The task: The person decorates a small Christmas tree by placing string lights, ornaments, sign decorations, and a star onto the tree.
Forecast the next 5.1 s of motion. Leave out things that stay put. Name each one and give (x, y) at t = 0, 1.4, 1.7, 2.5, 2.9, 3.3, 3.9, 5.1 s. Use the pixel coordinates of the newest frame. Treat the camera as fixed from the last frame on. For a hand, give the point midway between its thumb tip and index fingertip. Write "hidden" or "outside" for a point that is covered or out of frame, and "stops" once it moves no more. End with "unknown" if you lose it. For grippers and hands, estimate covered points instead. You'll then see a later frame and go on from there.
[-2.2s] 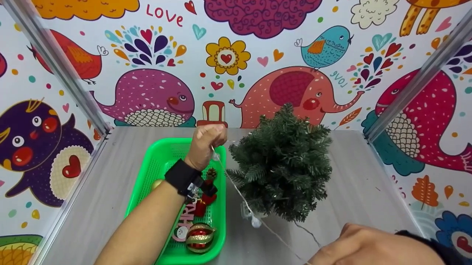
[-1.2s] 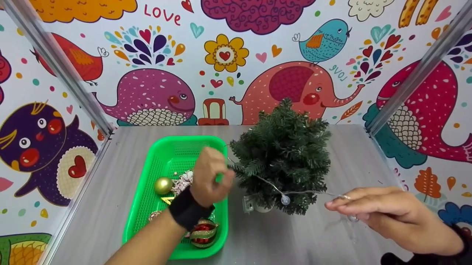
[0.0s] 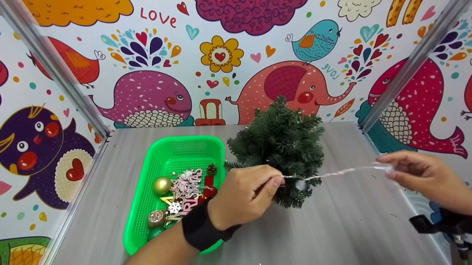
string lights: (313, 178) (332, 151) (327, 146) (304, 102) (285, 189) stops
left hand: (282, 186) (294, 187) (292, 187) (238, 80) (271, 78) (263, 95) (243, 112) (223, 164)
right hand: (382, 171) (441, 33) (428, 10) (308, 41) (274, 76) (278, 90) (308, 105) unknown

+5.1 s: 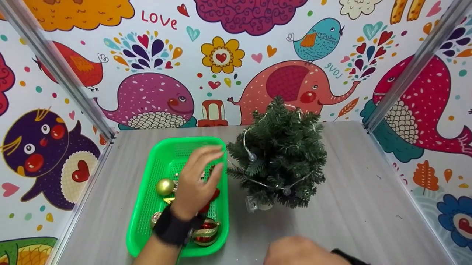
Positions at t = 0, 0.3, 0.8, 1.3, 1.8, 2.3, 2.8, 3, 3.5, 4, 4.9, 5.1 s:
red and gold striped bauble: (206, 232) (206, 232) (206, 232) (206, 232) (206, 228) (202, 217) (229, 229) (240, 237) (252, 245) (262, 248) (265, 226) (264, 224)
left hand: (223, 165) (188, 198) (191, 208) (207, 222) (211, 229) (210, 219) (236, 230) (249, 239) (262, 243) (261, 228) (259, 197) (256, 194)

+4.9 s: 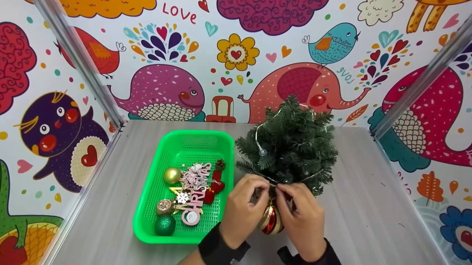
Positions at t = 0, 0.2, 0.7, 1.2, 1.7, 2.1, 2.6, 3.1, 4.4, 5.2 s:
gold bauble: (172, 176) (172, 176) (172, 176) (172, 176) (172, 176) (172, 176) hidden hidden (259, 236) (276, 244)
left hand: (267, 191) (264, 189) (263, 197) (270, 201) (267, 195) (216, 156) (177, 171) (181, 183) (272, 238) (288, 253)
right hand: (279, 192) (277, 191) (273, 199) (271, 204) (274, 203) (295, 217) (295, 225) (291, 227) (277, 220) (293, 220)

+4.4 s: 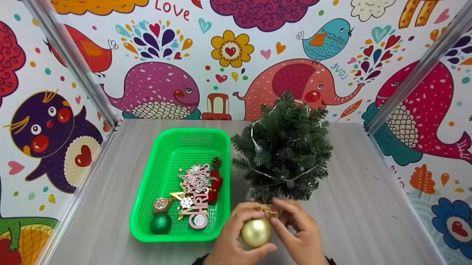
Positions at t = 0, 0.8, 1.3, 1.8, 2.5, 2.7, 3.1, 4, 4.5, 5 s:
gold bauble: (256, 232) (273, 239) (283, 239) (301, 204) (300, 196) (299, 202) (297, 203) (292, 198) stops
left hand: (269, 233) (285, 248) (282, 224) (304, 192) (302, 162) (301, 164) (303, 169) (210, 129) (220, 163) (219, 165)
right hand: (274, 215) (290, 215) (283, 220) (316, 192) (315, 161) (314, 165) (314, 168) (321, 190) (312, 196) (303, 205)

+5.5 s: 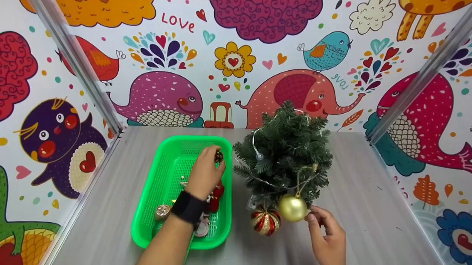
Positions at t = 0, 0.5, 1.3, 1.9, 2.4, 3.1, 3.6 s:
pine cone ornament: (218, 156) (233, 191) (250, 216) (250, 215) (254, 192) hidden hidden
left hand: (222, 159) (244, 192) (260, 216) (259, 202) (256, 178) (257, 169) (256, 172)
right hand: (310, 214) (303, 220) (266, 215) (262, 201) (265, 175) (264, 170) (261, 173)

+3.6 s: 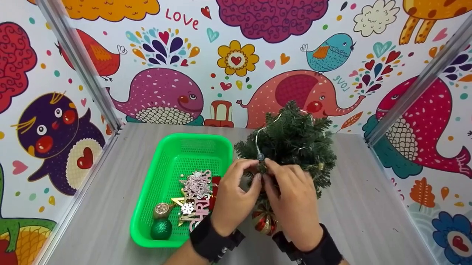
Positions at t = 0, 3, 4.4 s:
left hand: (260, 172) (264, 220) (262, 219)
right hand: (266, 172) (278, 209) (279, 203)

